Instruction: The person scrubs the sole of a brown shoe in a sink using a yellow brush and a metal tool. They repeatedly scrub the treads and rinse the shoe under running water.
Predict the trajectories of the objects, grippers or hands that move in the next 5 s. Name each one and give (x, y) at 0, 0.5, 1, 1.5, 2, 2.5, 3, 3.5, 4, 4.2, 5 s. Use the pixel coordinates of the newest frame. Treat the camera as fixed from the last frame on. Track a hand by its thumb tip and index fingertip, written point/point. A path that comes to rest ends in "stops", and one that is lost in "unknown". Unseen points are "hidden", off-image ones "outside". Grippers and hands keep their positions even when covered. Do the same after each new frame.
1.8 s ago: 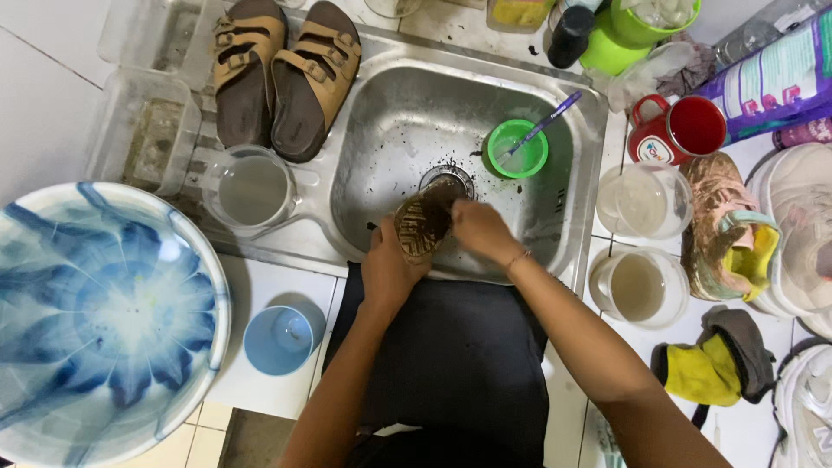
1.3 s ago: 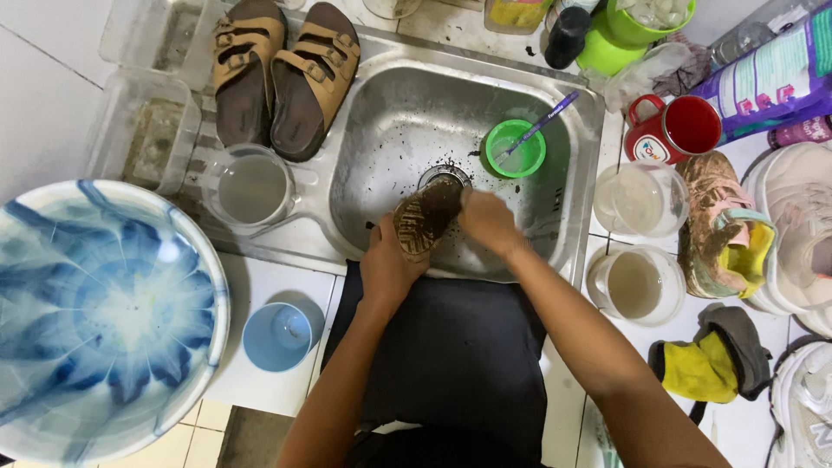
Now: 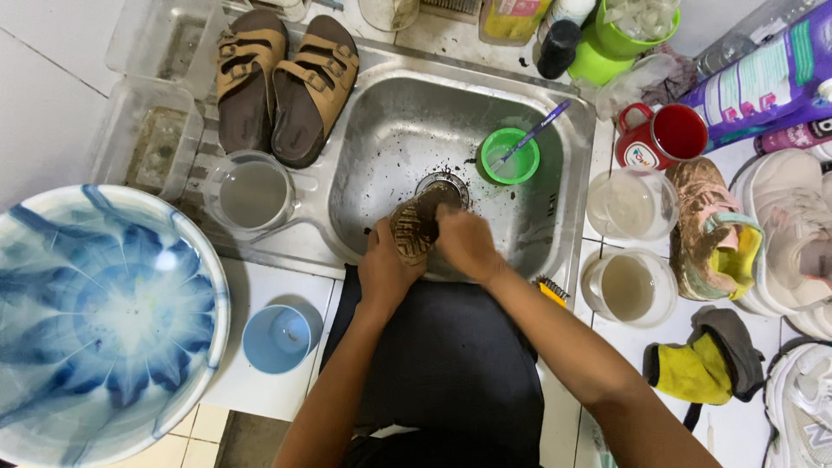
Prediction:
small shoe with muddy brown sole: (422, 221) (423, 221) (424, 222) (423, 220) (413, 195) (418, 163) (408, 164) (392, 200) (397, 219) stops
thin metal pick: hidden (439, 228) (447, 219) (455, 208) (490, 178) (530, 181) (521, 187) (475, 201) (431, 206) (417, 218) (420, 209)
left hand: (420, 259)/(387, 221) (421, 257)/(386, 221) (421, 258)/(387, 222) (420, 257)/(387, 220) (408, 200)/(411, 176) (405, 178)/(417, 140) (399, 188)/(404, 160) (400, 236)/(380, 192) (407, 255)/(358, 221) stops
right hand: (445, 236)/(446, 220) (447, 246)/(449, 233) (448, 244)/(448, 228) (463, 215)/(465, 217) (494, 186)/(491, 192) (543, 191)/(529, 199) (534, 194)/(521, 202) (486, 206)/(483, 214) (438, 208)/(440, 212) (420, 218)/(418, 222) (419, 209)/(425, 216)

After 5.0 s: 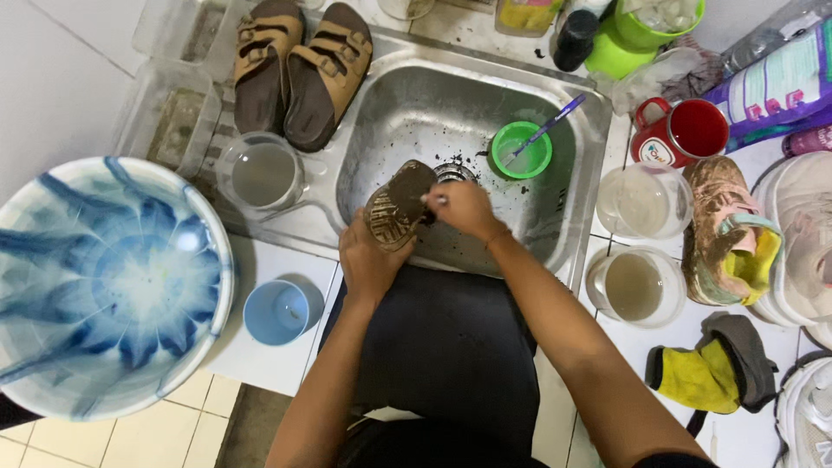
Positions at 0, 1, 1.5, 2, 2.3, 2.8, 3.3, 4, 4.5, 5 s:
thin metal pick: (428, 199) (431, 191) (406, 199) (421, 189) (441, 185) (436, 179) (442, 180) (436, 177) (417, 182) (417, 189)
right hand: (427, 199)/(433, 206) (430, 192)/(435, 202) (406, 199)/(415, 208) (420, 188)/(426, 194) (443, 183)/(448, 193) (434, 177)/(448, 190) (437, 178)/(452, 186) (433, 176)/(450, 189) (419, 179)/(433, 194) (420, 187)/(430, 200)

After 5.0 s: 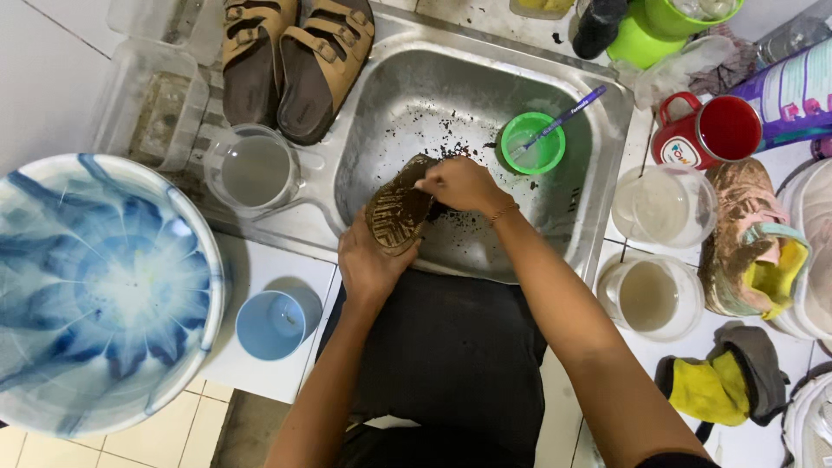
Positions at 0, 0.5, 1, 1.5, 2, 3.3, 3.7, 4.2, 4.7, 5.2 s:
thin metal pick: (420, 185) (420, 182) (437, 164) (437, 161) (425, 171) (442, 171) hidden hidden hidden hidden
right hand: (423, 182)/(433, 196) (422, 179)/(439, 195) (439, 166)/(453, 177) (445, 162)/(460, 177) (436, 187)/(441, 196) (448, 182)/(446, 183) (427, 207)/(433, 207) (437, 201)/(433, 190) (446, 195)/(442, 184) (464, 188)/(466, 194)

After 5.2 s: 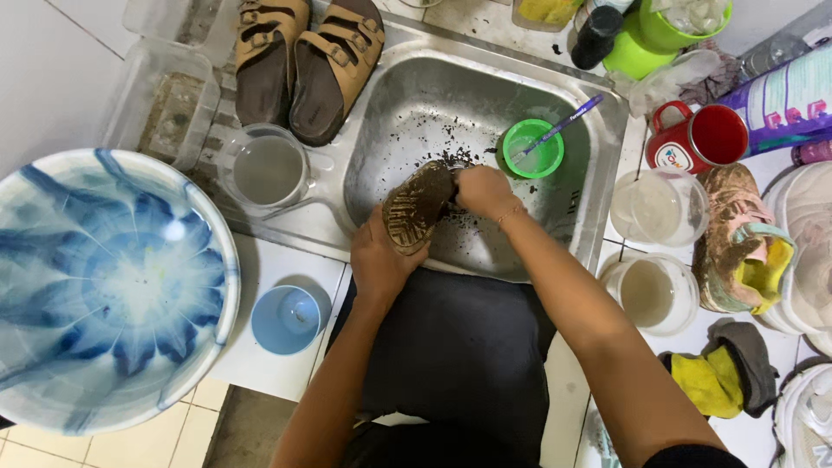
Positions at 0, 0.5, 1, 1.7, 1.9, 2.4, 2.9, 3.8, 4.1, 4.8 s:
thin metal pick: hidden hidden hidden hidden (454, 196) (453, 194) (433, 236) (441, 222) stops
right hand: (466, 191)/(469, 197) (463, 201)/(470, 201) (451, 215)/(450, 218) (452, 223)/(455, 225) (459, 199)/(459, 208) (460, 201)/(459, 208) (437, 250)/(448, 258) (441, 228)/(453, 234) (464, 245)/(464, 232) (465, 243)/(468, 245)

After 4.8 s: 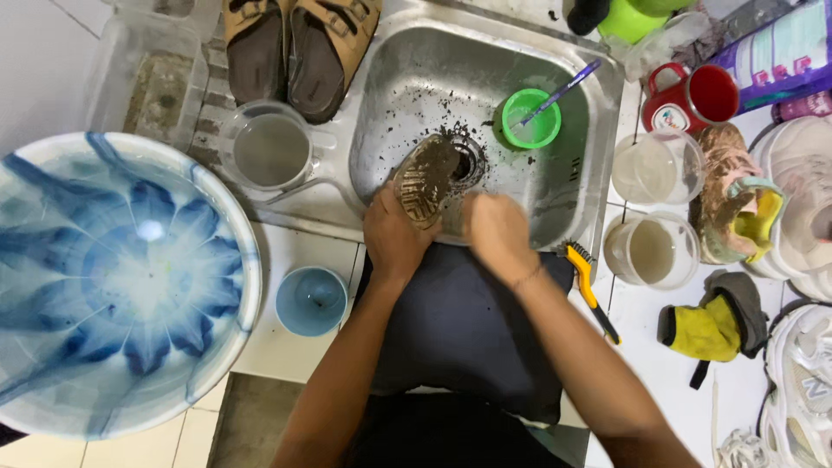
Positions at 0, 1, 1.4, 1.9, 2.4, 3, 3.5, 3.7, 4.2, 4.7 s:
thin metal pick: (456, 199) (451, 224) (447, 212) (450, 195) (445, 207) (426, 193) (442, 186) (439, 189) (429, 188) (439, 181)
right hand: (477, 219)/(479, 221) (465, 219)/(474, 218) (463, 223)/(462, 228) (460, 194)/(463, 204) (458, 202)/(461, 210) (442, 198)/(436, 201) (460, 194)/(451, 194) (459, 195)/(448, 196) (447, 191)/(439, 196) (457, 189)/(445, 185)

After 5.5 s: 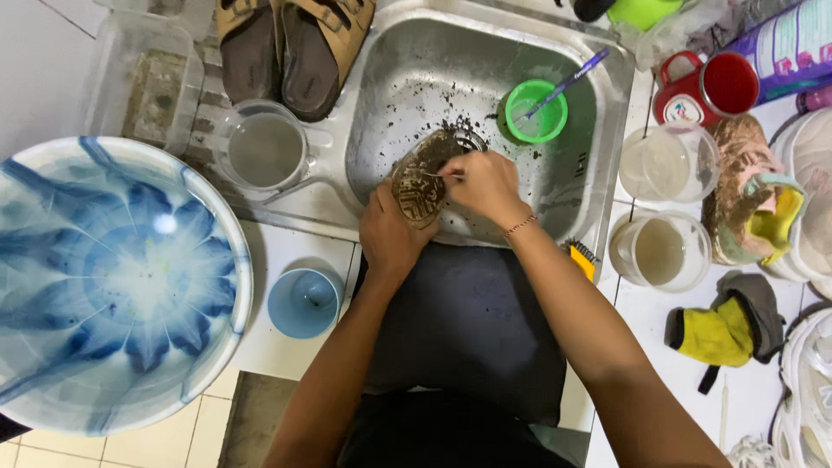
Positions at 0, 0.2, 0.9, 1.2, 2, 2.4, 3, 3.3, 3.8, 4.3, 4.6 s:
thin metal pick: (437, 174) (429, 181) (442, 173) (446, 185) (456, 192) (452, 204) (432, 202) (426, 204) (424, 205) (447, 191) (431, 193)
right hand: (452, 182)/(444, 180) (444, 188)/(432, 184) (455, 185)/(451, 185) (455, 191)/(452, 195) (467, 206)/(463, 206) (462, 210)/(460, 213) (441, 209)/(445, 216) (441, 214)/(439, 217) (429, 209)/(434, 214) (458, 194)/(456, 197) (442, 196)/(439, 197)

